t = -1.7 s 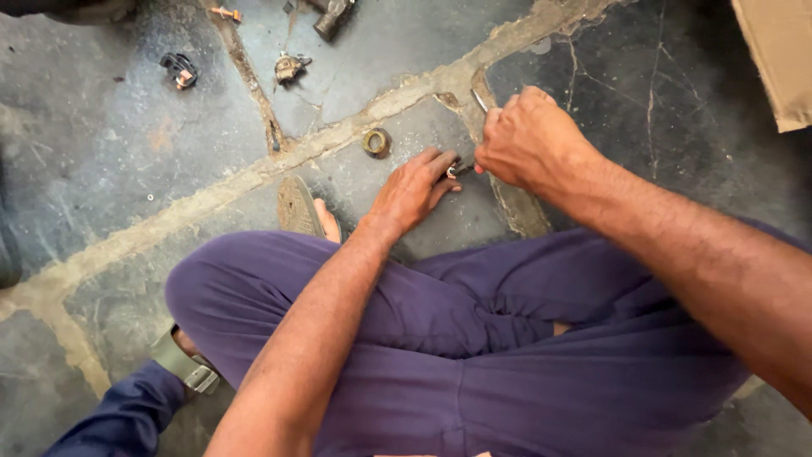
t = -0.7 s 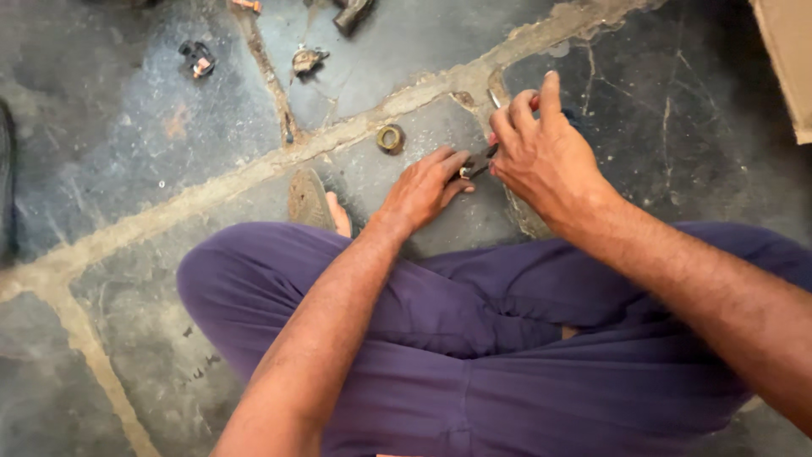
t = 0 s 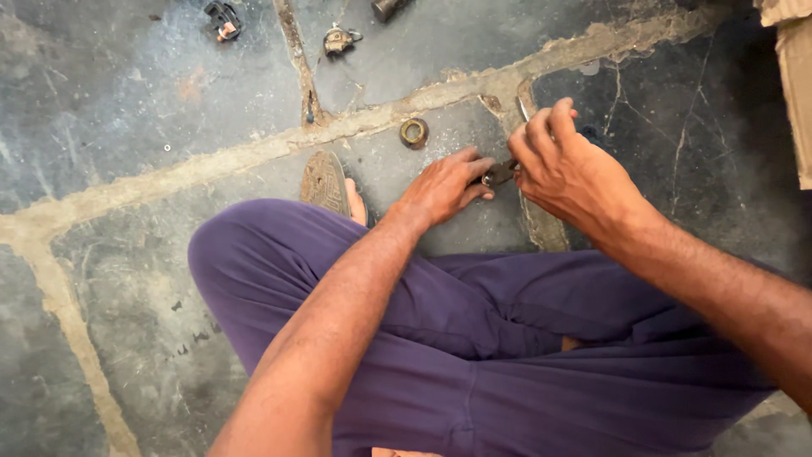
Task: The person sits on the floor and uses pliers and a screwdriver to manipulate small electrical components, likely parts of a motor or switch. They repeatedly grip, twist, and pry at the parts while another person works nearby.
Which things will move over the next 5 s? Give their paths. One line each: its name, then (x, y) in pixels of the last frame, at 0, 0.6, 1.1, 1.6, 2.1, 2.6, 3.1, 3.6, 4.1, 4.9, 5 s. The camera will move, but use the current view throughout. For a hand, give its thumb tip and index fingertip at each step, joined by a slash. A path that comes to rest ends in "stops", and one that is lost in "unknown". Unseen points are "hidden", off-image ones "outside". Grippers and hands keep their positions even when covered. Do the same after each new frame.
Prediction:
red-handled pliers: (511, 168) (516, 170) (509, 171) (510, 173) (513, 171) (513, 169) (510, 172) (505, 172) (507, 167) (547, 141) (543, 144)
small copper electrical contact part: (486, 180) (489, 179) (479, 174) (479, 175) (481, 176) (483, 175) (482, 178) (484, 176) (474, 175) (503, 152) (510, 152)
left hand: (489, 196)/(493, 163) (491, 196)/(493, 165) (482, 189)/(487, 159) (483, 191)/(487, 157) (487, 190)/(491, 155) (487, 191)/(491, 157) (487, 192)/(492, 159) (486, 192)/(490, 162) (480, 190)/(482, 159) (513, 171)/(508, 137) (517, 168)/(512, 133)
right hand: (543, 163)/(557, 148) (539, 166)/(560, 145) (533, 180)/(546, 154) (519, 185)/(550, 145) (530, 178)/(553, 144) (529, 174)/(563, 144) (537, 167)/(557, 147) (532, 166)/(545, 148) (530, 163)/(550, 152) (523, 163)/(520, 149) (524, 168)/(513, 158)

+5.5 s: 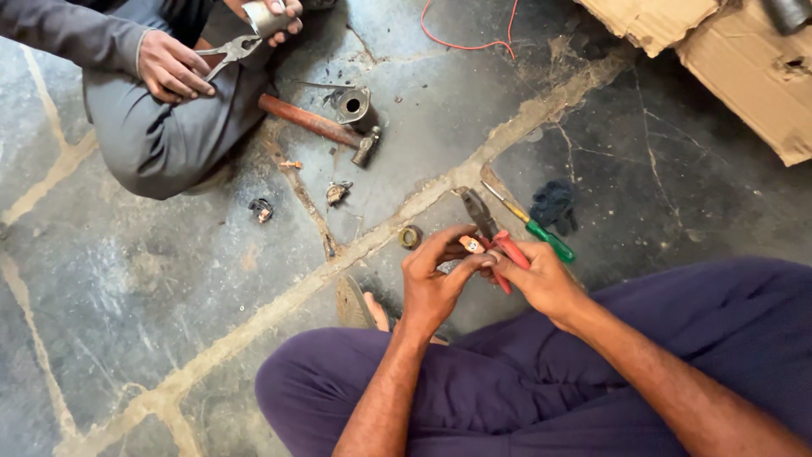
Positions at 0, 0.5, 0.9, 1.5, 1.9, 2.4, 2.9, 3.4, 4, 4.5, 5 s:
red-handled pliers: (495, 237) (503, 232) (492, 248) (490, 254) (496, 246) (501, 257) (505, 278) stops
green-handled screwdriver: (530, 223) (530, 223) (530, 223) (530, 223) (530, 223) (530, 223) (529, 236) (516, 231) (486, 267) (475, 270) (513, 241)
small copper electrical contact part: (471, 245) (444, 223) (441, 215) (446, 217) (454, 224) (446, 243) (447, 253) (449, 258) (451, 259) stops
left hand: (481, 256)/(469, 229) (456, 228)/(445, 202) (431, 218)/(435, 202) (434, 219)/(438, 207) (443, 222)/(451, 214) (457, 239)/(454, 230) (442, 248)/(445, 238) (448, 264)/(445, 246) (446, 264)/(446, 251) stops
right hand: (491, 259)/(481, 264) (497, 251)/(488, 256) (490, 266)/(487, 270) (490, 268)/(486, 270) (495, 265)/(503, 271) (507, 271)/(520, 266) (538, 259)/(548, 239) (517, 250)/(529, 230) (487, 281)/(502, 262) (478, 277)/(491, 260) (538, 221)/(545, 203)

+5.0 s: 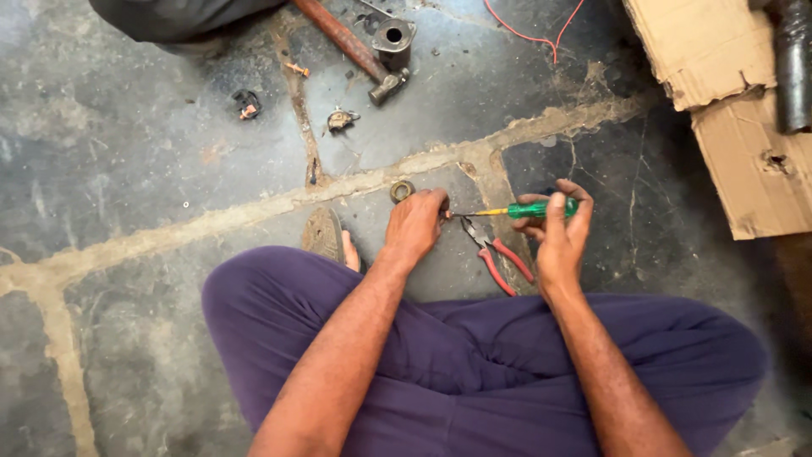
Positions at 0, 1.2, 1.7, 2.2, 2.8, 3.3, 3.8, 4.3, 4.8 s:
green-handled screwdriver: (513, 211) (486, 217) (493, 206) (490, 204) (490, 203) (482, 208) (492, 207) (489, 209) (478, 210)
right hand: (555, 197)/(560, 185) (489, 222)/(519, 205) (486, 215)/(507, 199) (486, 209)/(511, 193) (486, 207)/(510, 190) (487, 211)/(507, 194) (485, 218)/(504, 201) stops

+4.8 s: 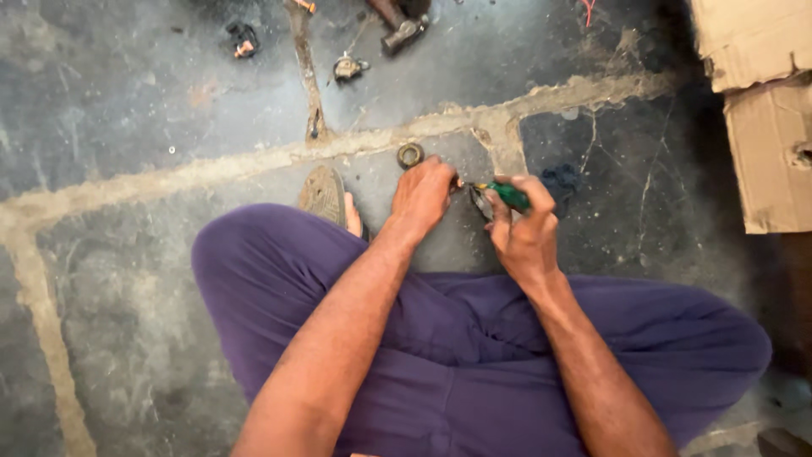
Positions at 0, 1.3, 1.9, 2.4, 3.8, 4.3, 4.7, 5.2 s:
red-handled pliers: (486, 212) (486, 212) (486, 212) (486, 212) (486, 212) (486, 212) (486, 212) (505, 225)
green-handled screwdriver: (496, 188) (516, 177) (509, 187) (499, 195) (529, 192) (510, 177) (501, 178) (515, 184)
small copper electrical contact part: (458, 183) (463, 177) (463, 179) (457, 189) (496, 148) (441, 195) (447, 194) (457, 183)
left hand: (450, 181)/(453, 178) (446, 180)/(450, 177) (446, 185)/(451, 180) (448, 185)/(453, 181) (475, 157)/(484, 142) (438, 195)/(441, 169) (445, 194)/(441, 189) (446, 193)/(461, 169)
right hand: (496, 195)/(527, 183) (504, 187)/(530, 181) (500, 198)/(529, 188) (496, 201)/(523, 189) (554, 190)/(572, 188) (530, 182)/(550, 176) (513, 195)/(526, 185) (487, 234)/(516, 212)

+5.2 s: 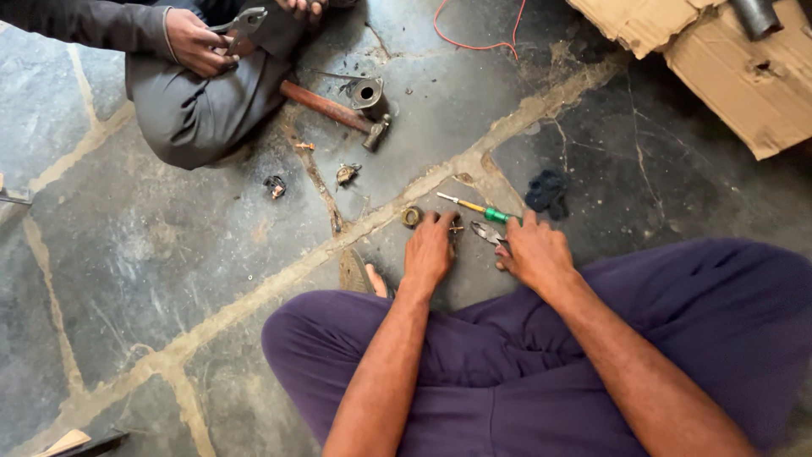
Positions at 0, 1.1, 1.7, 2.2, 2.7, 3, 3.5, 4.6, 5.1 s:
red-handled pliers: (502, 246) (512, 190) (497, 198) (490, 203) (474, 213) (474, 216) (468, 223) (484, 205) (485, 204)
small copper electrical contact part: (455, 228) (456, 189) (455, 188) (454, 185) (439, 182) (437, 179) (435, 185) (438, 190) (444, 191)
left hand: (450, 241)/(453, 217) (458, 203)/(453, 169) (461, 199)/(459, 166) (449, 186)/(455, 165) (446, 189)/(441, 168) (440, 186)/(439, 167) (427, 178)/(437, 176) (432, 186)/(441, 181) (439, 191)/(443, 181)
right hand: (499, 259)/(517, 230) (499, 209)/(489, 195) (486, 211)/(476, 202) (480, 219)/(473, 212) (468, 230)/(466, 214) (468, 230)/(464, 222) (462, 235)/(458, 227) (481, 222)/(487, 190) (485, 224)/(491, 192)

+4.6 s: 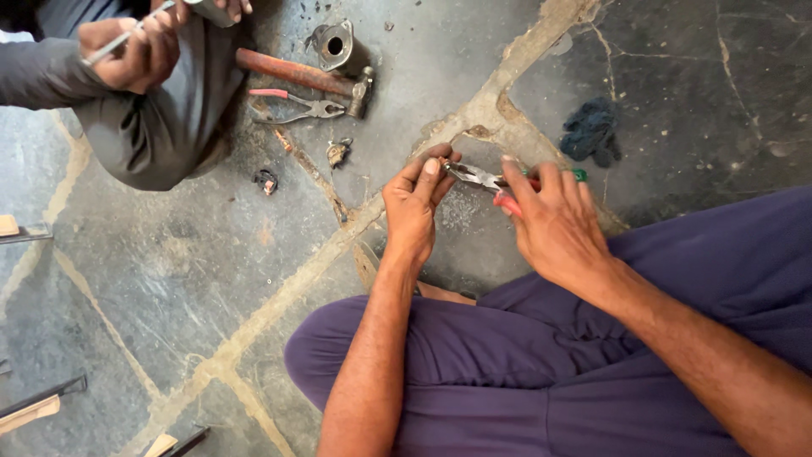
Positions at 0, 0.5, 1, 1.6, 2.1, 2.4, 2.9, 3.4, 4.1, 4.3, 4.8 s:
small copper electrical contact part: (444, 164) (451, 164) (454, 169) (449, 170) (438, 164) (439, 167) (447, 169) (452, 175) (453, 181) (436, 171) (439, 174)
left hand: (435, 161)/(446, 149) (444, 168)/(448, 150) (444, 173)/(450, 156) (440, 173)/(446, 158) (429, 169)/(438, 156) (427, 169)/(437, 157) (440, 170)/(447, 157) (444, 175)/(450, 162) (444, 177)/(451, 167) (424, 171)/(434, 162) (423, 172)/(435, 162)
right hand: (504, 204)/(505, 159) (509, 202)/(512, 159) (503, 200)/(513, 157) (496, 203)/(511, 167) (502, 196)/(511, 165) (501, 193)/(514, 154) (503, 191)/(513, 146) (501, 196)/(514, 154) (504, 199)/(516, 181) (518, 190)/(524, 177) (504, 196)/(508, 174)

